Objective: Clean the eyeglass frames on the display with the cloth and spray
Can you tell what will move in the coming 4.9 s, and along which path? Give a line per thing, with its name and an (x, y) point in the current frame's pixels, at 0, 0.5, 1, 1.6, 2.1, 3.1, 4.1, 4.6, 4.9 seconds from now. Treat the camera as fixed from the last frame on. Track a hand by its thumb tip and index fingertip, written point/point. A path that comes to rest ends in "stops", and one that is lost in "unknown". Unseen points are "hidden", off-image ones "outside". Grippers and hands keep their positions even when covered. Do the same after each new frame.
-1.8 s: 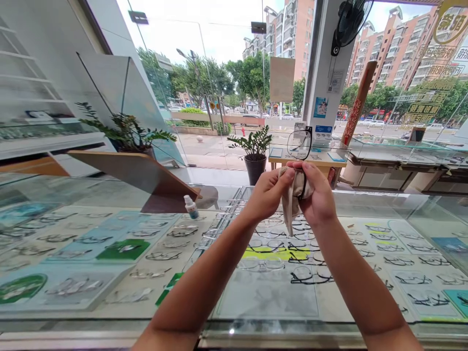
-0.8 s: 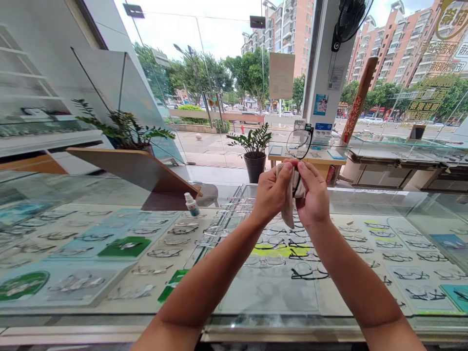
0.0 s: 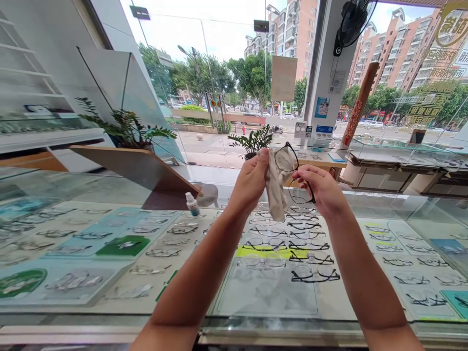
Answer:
black-rimmed eyeglasses: (295, 173) (294, 174) (292, 174) (292, 175) (290, 175) (286, 179) (291, 172) (291, 176) (285, 180)
left hand: (270, 144)/(274, 170) (287, 168)/(287, 171) (294, 171)/(287, 167) (279, 157)/(280, 169) (290, 173)/(285, 162) (282, 154)/(278, 168) (291, 166)/(286, 166) (295, 169)/(286, 169) (291, 159)/(278, 173)
right hand: (296, 170)/(296, 175) (292, 172)/(292, 178) (289, 173)/(289, 178) (289, 174)/(289, 180) (289, 174)/(289, 182) (279, 180)/(279, 188) (287, 169)/(289, 180) (287, 177)/(285, 183) (281, 182)/(278, 187)

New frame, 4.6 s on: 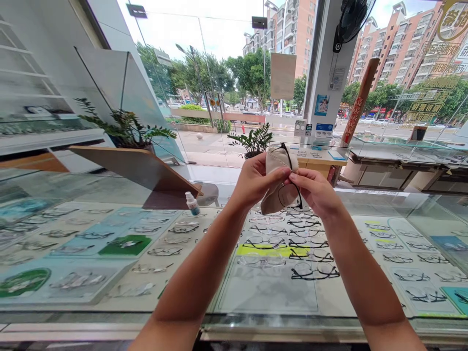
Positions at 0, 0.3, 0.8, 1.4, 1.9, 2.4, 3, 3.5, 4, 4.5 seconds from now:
black-rimmed eyeglasses: (290, 175) (284, 178) (286, 178) (297, 170) (299, 168) (299, 165) (300, 162) (300, 163) stops
beige cleaning cloth: (277, 182) (276, 186) (281, 188) (282, 180) (288, 190) (288, 192) (289, 190) (292, 191) (293, 191) (263, 178)
left hand: (293, 167)/(284, 167) (289, 157)/(277, 171) (278, 149)/(276, 169) (274, 152)/(287, 161) (292, 168)/(287, 174) (292, 165)/(290, 170) (291, 165)/(288, 167) (295, 169)/(289, 167) (294, 171)/(288, 169) (265, 159)/(272, 157)
right hand: (286, 175)/(284, 181) (279, 180)/(277, 185) (282, 176)/(282, 183) (296, 164)/(296, 172) (299, 162)/(299, 168) (300, 161)/(297, 166) (300, 159)/(298, 165) (302, 159)/(299, 165) (302, 158)/(298, 166) (302, 162)/(302, 170)

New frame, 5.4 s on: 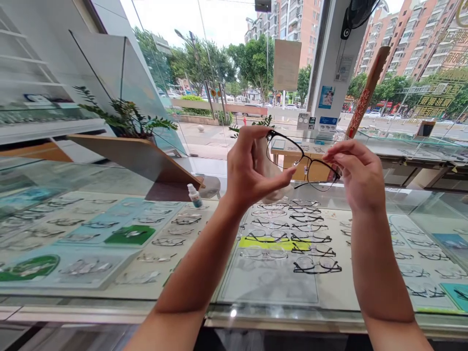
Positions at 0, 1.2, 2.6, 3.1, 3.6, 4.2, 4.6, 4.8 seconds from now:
black-rimmed eyeglasses: (303, 159) (295, 137) (296, 143) (297, 142) (298, 141) stops
beige cleaning cloth: (269, 175) (256, 176) (258, 181) (257, 181) (258, 184) (259, 183) (261, 180) (263, 180)
left hand: (297, 172)/(273, 132) (292, 159)/(250, 128) (284, 154)/(260, 136) (284, 154)/(260, 135) (284, 155)/(259, 135) (284, 155)/(260, 133) (286, 154)/(259, 130) (288, 155)/(260, 127)
right hand: (335, 150)/(326, 153) (320, 158)/(331, 137) (318, 161)/(333, 142) (316, 162)/(332, 144) (317, 162)/(334, 143) (318, 162)/(335, 142) (320, 159)/(331, 140) (320, 160)/(330, 140)

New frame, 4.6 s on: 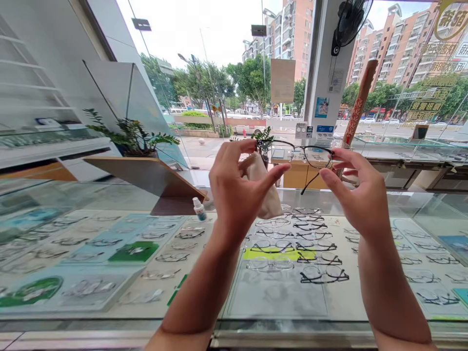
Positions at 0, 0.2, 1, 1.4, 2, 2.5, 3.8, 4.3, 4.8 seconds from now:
beige cleaning cloth: (265, 191) (267, 191) (269, 193) (268, 194) (267, 192) (269, 190) (271, 185) (273, 187) (275, 190)
left hand: (287, 165)/(261, 144) (289, 166)/(263, 142) (292, 167)/(267, 145) (291, 165)/(264, 147) (291, 164)/(263, 146) (288, 162)/(266, 139) (280, 164)/(247, 132) (289, 164)/(255, 132) (288, 167)/(260, 134)
right hand: (319, 169)/(329, 150) (320, 169)/(328, 150) (324, 169)/(334, 147) (323, 168)/(332, 148) (322, 169)/(330, 148) (321, 171)/(340, 135) (338, 167)/(342, 138) (353, 154)/(343, 145) (357, 155)/(343, 153)

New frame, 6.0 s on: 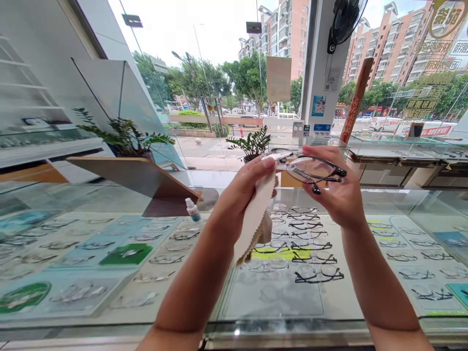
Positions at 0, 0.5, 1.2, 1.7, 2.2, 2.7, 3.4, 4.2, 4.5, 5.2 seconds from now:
black-rimmed eyeglasses: (307, 168) hidden (270, 183) (226, 210) (224, 219) (217, 228) (223, 229) stops
beige cleaning cloth: (256, 214) (262, 219) (187, 225) (179, 240) (185, 246) (187, 245) (187, 243) hidden hidden (272, 234)
clear pinkish eyeglasses: hidden hidden hidden hidden hidden hidden hidden (293, 207) (303, 200) (283, 208)
left hand: (279, 156)/(280, 170) (287, 163)/(286, 184) (202, 189)/(202, 200) (188, 207)/(175, 222) (205, 216)/(195, 220) (207, 215)/(199, 219) (210, 214)/(200, 220) unknown
right hand: (302, 181)/(300, 151) (296, 187)/(291, 169) (287, 184)/(291, 183) (262, 208)/(269, 210) (245, 220)/(249, 220) (242, 224)/(247, 225) (248, 209)/(245, 211) (290, 203)/(295, 203) (300, 199)/(304, 200) (289, 216)/(283, 212)

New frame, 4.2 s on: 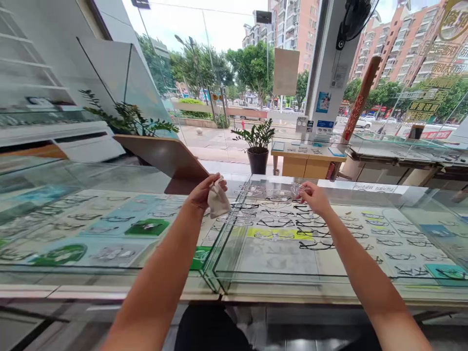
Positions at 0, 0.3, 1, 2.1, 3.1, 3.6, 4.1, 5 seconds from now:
beige cleaning cloth: hidden hidden (282, 211) (269, 200) (280, 207) (275, 224) (273, 219) (273, 219)
clear pinkish eyeglasses: (298, 192) (307, 187) (290, 192) (293, 197) (305, 184) (325, 177) (324, 177) (318, 179)
small spray bottle: (211, 188) (211, 188) (211, 188) (211, 188) (211, 188) (211, 188) (224, 185) (250, 179)
right hand: (296, 189)/(299, 189) (305, 186)/(308, 188) (295, 198)/(290, 195) (298, 198)/(300, 202) (307, 187)/(305, 188) (328, 177)/(325, 179) (326, 179)/(325, 181) (318, 183)/(318, 184)

